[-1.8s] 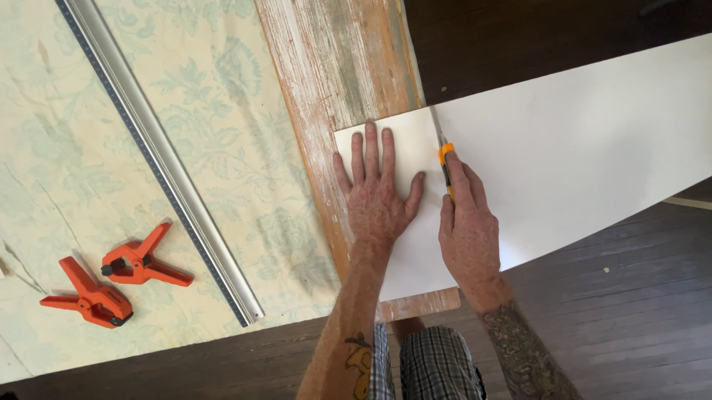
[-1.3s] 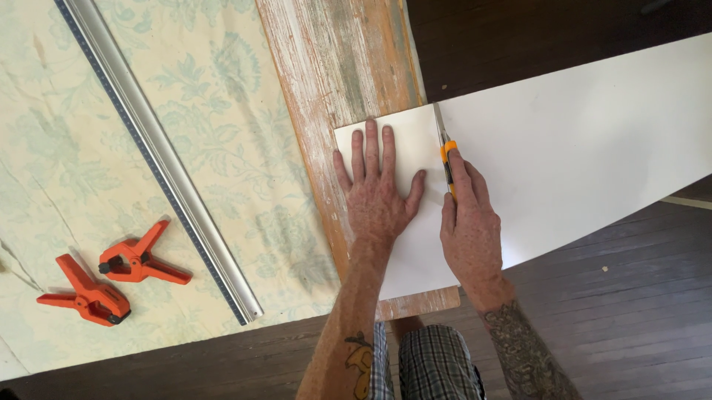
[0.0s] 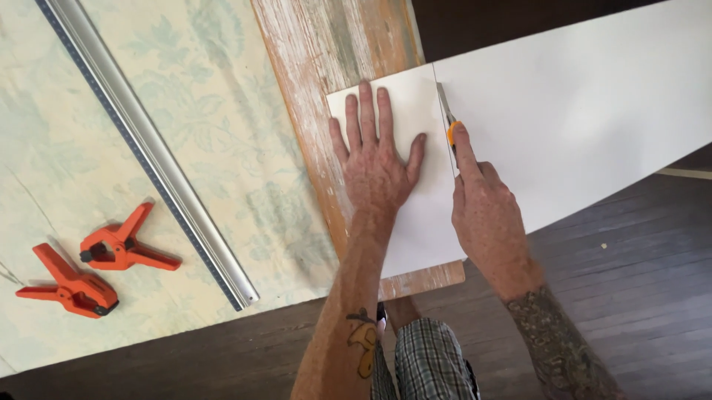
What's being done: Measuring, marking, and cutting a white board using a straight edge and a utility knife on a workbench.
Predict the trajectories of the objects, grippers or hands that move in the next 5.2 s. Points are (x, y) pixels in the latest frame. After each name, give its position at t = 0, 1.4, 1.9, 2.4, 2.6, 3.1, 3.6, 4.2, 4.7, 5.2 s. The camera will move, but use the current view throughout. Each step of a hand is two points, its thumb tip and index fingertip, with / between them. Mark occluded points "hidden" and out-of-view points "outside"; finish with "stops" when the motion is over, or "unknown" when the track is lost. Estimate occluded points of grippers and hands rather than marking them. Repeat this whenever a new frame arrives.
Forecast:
orange and black utility knife: (453, 136) (520, 350) (446, 209) (433, 209) (422, 214) (448, 213) (449, 126) (459, 124) (476, 247) (487, 322)
long white board: (578, 117) (578, 117) (578, 117) (578, 117) (592, 20) (539, 27) (525, 36) (516, 64) (511, 82) (500, 97)
left hand: (425, 136)/(385, 91) (425, 136)/(385, 91) (414, 111)/(390, 86) (456, 64)/(431, 66) (472, 74)/(447, 73) (457, 47)/(459, 63) (469, 34)/(458, 53) (443, 54)/(452, 54) (454, 48)/(458, 60) (459, 41)/(462, 52)
right hand: (463, 186)/(456, 129) (519, 383)/(528, 335) (442, 245)/(456, 205) (433, 241)/(442, 203) (427, 246)/(430, 212) (447, 229)/(449, 209) (457, 164)/(462, 122) (472, 164)/(472, 118) unknown

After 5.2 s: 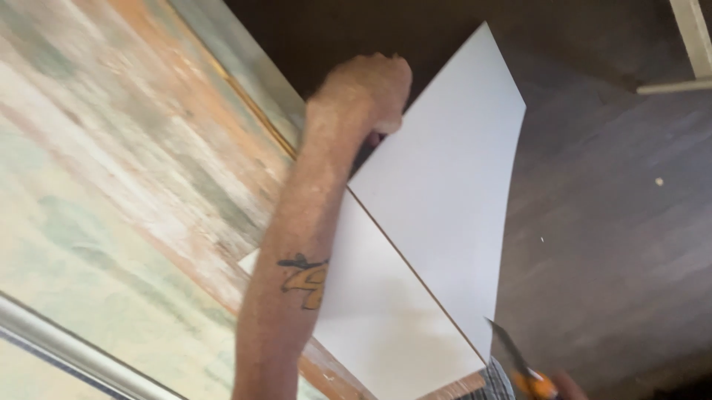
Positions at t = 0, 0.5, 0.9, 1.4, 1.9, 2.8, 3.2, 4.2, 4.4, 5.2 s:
orange and black utility knife: (534, 382) (439, 328) (431, 286) (354, 306) (359, 319) (376, 342) outside outside outside outside
small white board piece: (362, 300) (362, 300) (362, 300) (362, 300) (362, 300) (362, 300) (362, 300) (362, 300) (362, 300) outside
long white board: (447, 178) (473, 170) stops
left hand: (370, 123)/(381, 128) (350, 250)/(311, 208) (381, 256)/(331, 212) (379, 243)/(347, 196) (382, 238)/(348, 190) (373, 235)/(343, 189) (370, 228)/(341, 187) (365, 243)/(323, 202) (365, 251)/(321, 207) outside
right hand: (524, 344)/(506, 358) (423, 354)/(451, 312) (431, 296)/(436, 230) (408, 269)/(385, 206) (423, 255)/(380, 194) (427, 269)/(376, 206) (452, 302)/(402, 241) unknown

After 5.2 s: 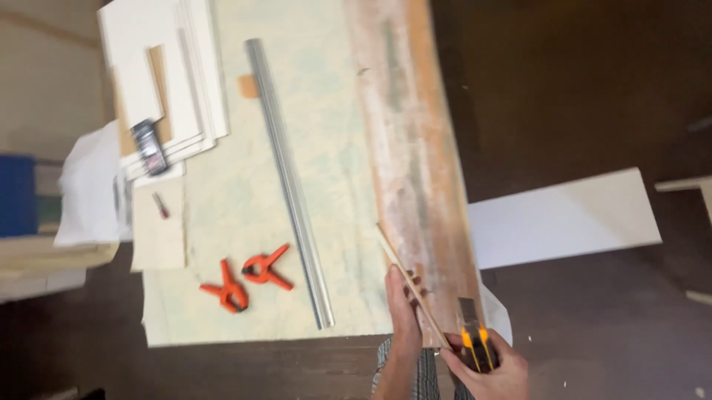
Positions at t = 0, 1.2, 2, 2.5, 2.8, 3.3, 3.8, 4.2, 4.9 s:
orange and black utility knife: (475, 338) (285, 290) hidden hidden hidden hidden hidden hidden hidden
small white board piece: (414, 289) (196, 348) (211, 201) (219, 222) stops
red and blue pen: (160, 206) (160, 206) (160, 206) (168, 206) (154, 192) (263, 213) (154, 252) stops
left hand: (395, 271)/(408, 266) (199, 326)/(179, 320) (211, 198)/(214, 187) (232, 188)/(232, 183) unknown
right hand: (444, 348)/(455, 336) (206, 308)/(215, 299) unknown

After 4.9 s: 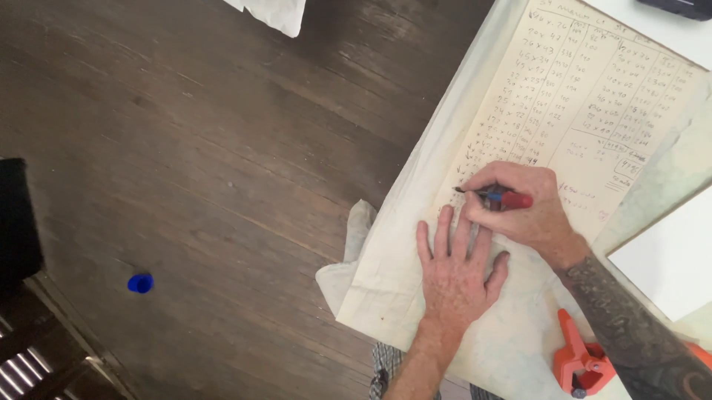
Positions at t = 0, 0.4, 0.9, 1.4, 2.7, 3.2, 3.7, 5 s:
red and blue pen: (494, 196) (494, 197) (498, 205) (514, 195) outside outside outside outside
left hand: (504, 253)/(492, 220) (505, 253)/(492, 221) (506, 253)/(492, 222) (507, 252)/(493, 217) outside/(709, 236) outside/(706, 236) outside/(705, 236) outside/(694, 233)
right hand: (462, 195)/(463, 187) (464, 196)/(463, 189) (466, 202)/(464, 190) (481, 187)/(482, 184) outside outside outside outside

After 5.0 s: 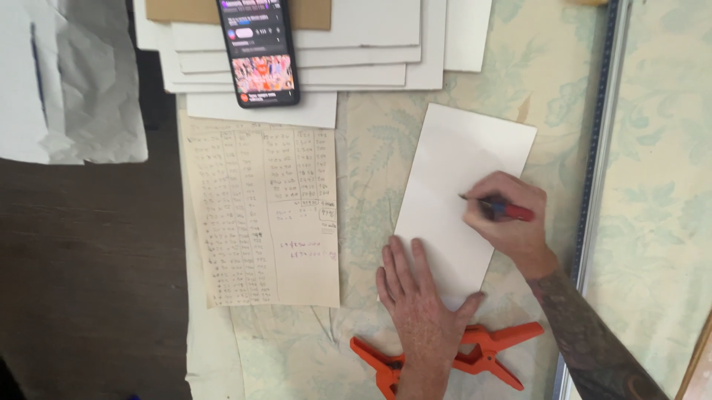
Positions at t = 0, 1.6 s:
red and blue pen: (497, 206) (456, 161)
left hand: (485, 291)/(412, 243) (315, 348)/(312, 332)
right hand: (477, 200)/(473, 202) (460, 181)/(442, 146)

